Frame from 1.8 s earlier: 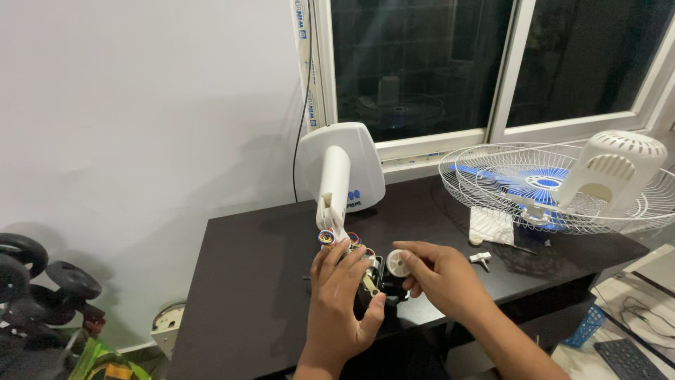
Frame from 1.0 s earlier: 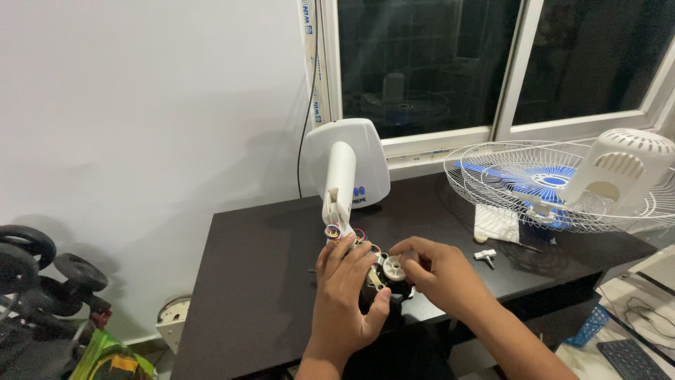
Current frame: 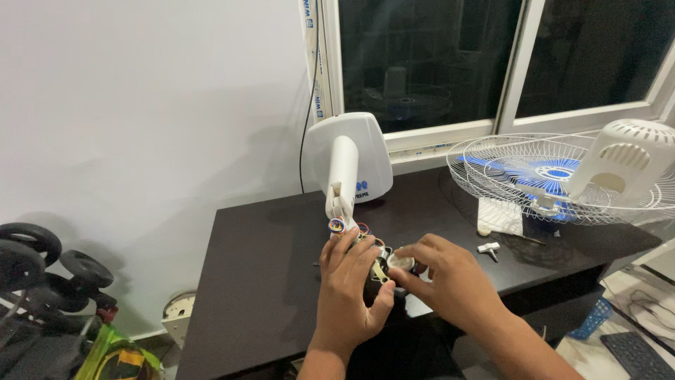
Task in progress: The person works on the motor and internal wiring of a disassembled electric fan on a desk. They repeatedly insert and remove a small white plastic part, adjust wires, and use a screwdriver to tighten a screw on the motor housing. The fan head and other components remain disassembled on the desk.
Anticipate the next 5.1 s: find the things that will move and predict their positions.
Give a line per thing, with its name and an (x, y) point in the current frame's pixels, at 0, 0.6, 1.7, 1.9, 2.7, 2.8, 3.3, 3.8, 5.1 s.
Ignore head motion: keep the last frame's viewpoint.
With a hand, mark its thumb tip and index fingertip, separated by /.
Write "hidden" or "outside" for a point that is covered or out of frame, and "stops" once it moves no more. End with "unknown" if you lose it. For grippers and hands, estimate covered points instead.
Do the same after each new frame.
white fan stand with exposed motor: (341, 189) (343, 188) (344, 189) (344, 189) (340, 194) (336, 195) (338, 195) (334, 196) (329, 199)
small round white plastic part: (401, 262) (402, 262) (402, 260) (402, 262) (416, 273) stops
left hand: (388, 283)/(378, 252) (388, 283)/(379, 250) (392, 284)/(379, 251) (393, 287)/(380, 254) (384, 286)/(367, 271) (383, 282)/(364, 274) (383, 288)/(366, 266) (324, 251)/(304, 238) (350, 296)/(336, 255)
right hand: (393, 276)/(395, 255) (398, 276)/(394, 250) (401, 279)/(398, 252) (399, 280)/(399, 258) (554, 257)/(550, 249) (570, 248)/(570, 240) (559, 249)/(558, 235) (561, 248)/(560, 237) (570, 249)/(575, 239)

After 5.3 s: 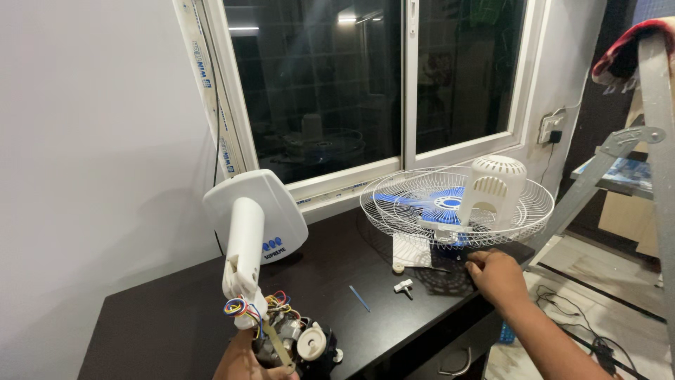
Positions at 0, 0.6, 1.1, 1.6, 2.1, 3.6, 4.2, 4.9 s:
white fan stand with exposed motor: (243, 256) (240, 255) (199, 274) (191, 294) (182, 335) (187, 357) (179, 360) (176, 360)
left hand: (285, 352)/(275, 316) (315, 355)/(281, 298) (313, 353)/(267, 299) (317, 356)/(276, 303) (318, 354)/(272, 294) (312, 353)/(262, 299) stops
right hand: (468, 263)/(471, 256) (469, 268)/(470, 265) (337, 317)/(341, 321) (322, 313)/(325, 309) (329, 321)/(329, 319) (323, 340)/(328, 322) (320, 337)/(330, 330) (323, 340)/(328, 331)

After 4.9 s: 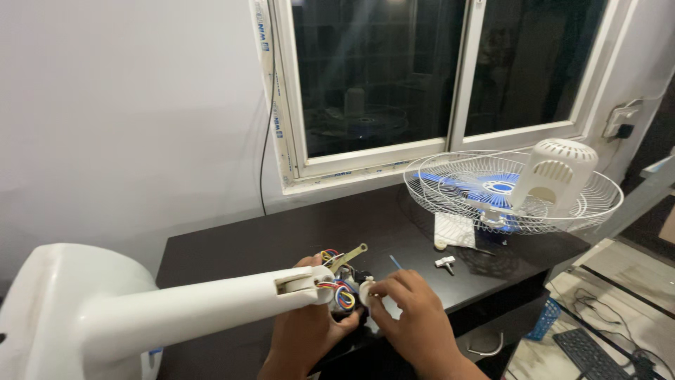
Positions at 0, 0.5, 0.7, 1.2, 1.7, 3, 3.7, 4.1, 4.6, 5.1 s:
white fan stand with exposed motor: (237, 299) (235, 306) (232, 308) (225, 296) (227, 302) (224, 301) (221, 302) (222, 303) (215, 306) (218, 281)
right hand: (371, 300)/(376, 293) (369, 297)/(380, 297) (371, 301)/(379, 297) (370, 297)/(375, 290) (371, 300)/(377, 295) (367, 297)/(377, 296) (368, 300)/(376, 297) (365, 301)/(378, 301) (385, 300)/(391, 302) (507, 318)/(505, 310)

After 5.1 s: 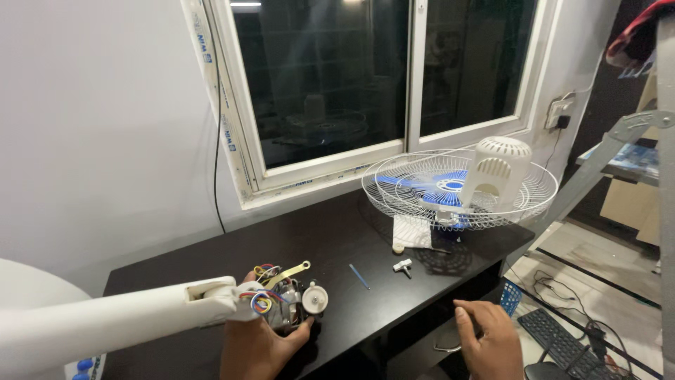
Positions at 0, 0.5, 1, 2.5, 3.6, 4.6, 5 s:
white fan stand with exposed motor: (153, 310) (151, 315) (158, 303) (171, 307) (173, 308) (195, 325) (212, 340)
small blue screwdriver: (359, 275) (359, 275) (362, 309) (306, 301) (305, 299) (312, 313) (323, 311)
right hand: (459, 310)/(459, 302) (360, 321)/(363, 282) (389, 322)/(376, 313) (327, 295)/(323, 292) (320, 295)/(315, 284) (334, 310)/(344, 306) (340, 302)/(345, 312)

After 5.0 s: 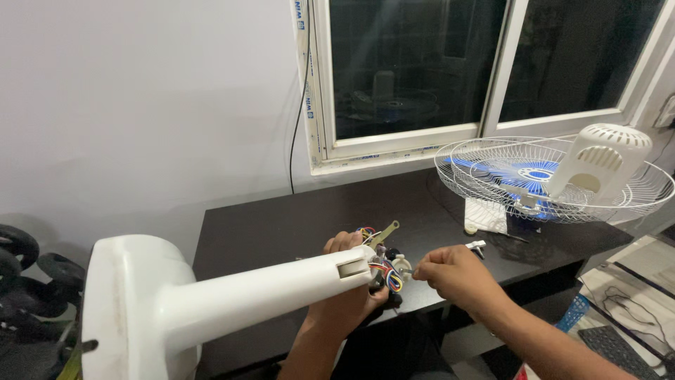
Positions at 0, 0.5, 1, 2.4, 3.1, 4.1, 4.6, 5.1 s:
white fan stand with exposed motor: (298, 283) (305, 285) (321, 307) stops
right hand: (415, 272)/(417, 282) (418, 280)/(420, 262) (418, 277)/(422, 271) (417, 272)/(416, 265) (419, 263)/(413, 265) stops

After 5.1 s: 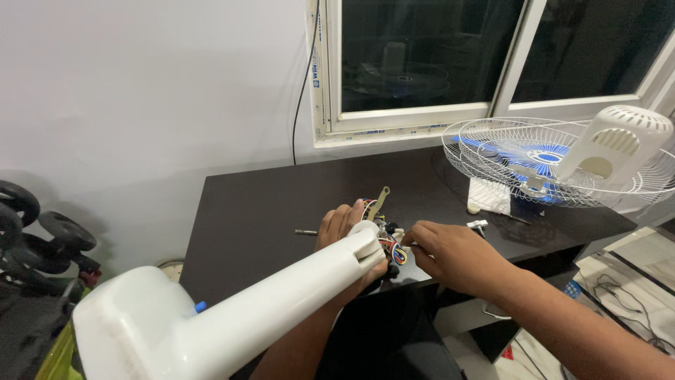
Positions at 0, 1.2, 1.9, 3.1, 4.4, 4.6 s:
left hand: (387, 257)/(363, 208) (390, 258)/(361, 204) (391, 258)/(359, 203) (396, 269)/(363, 214) stops

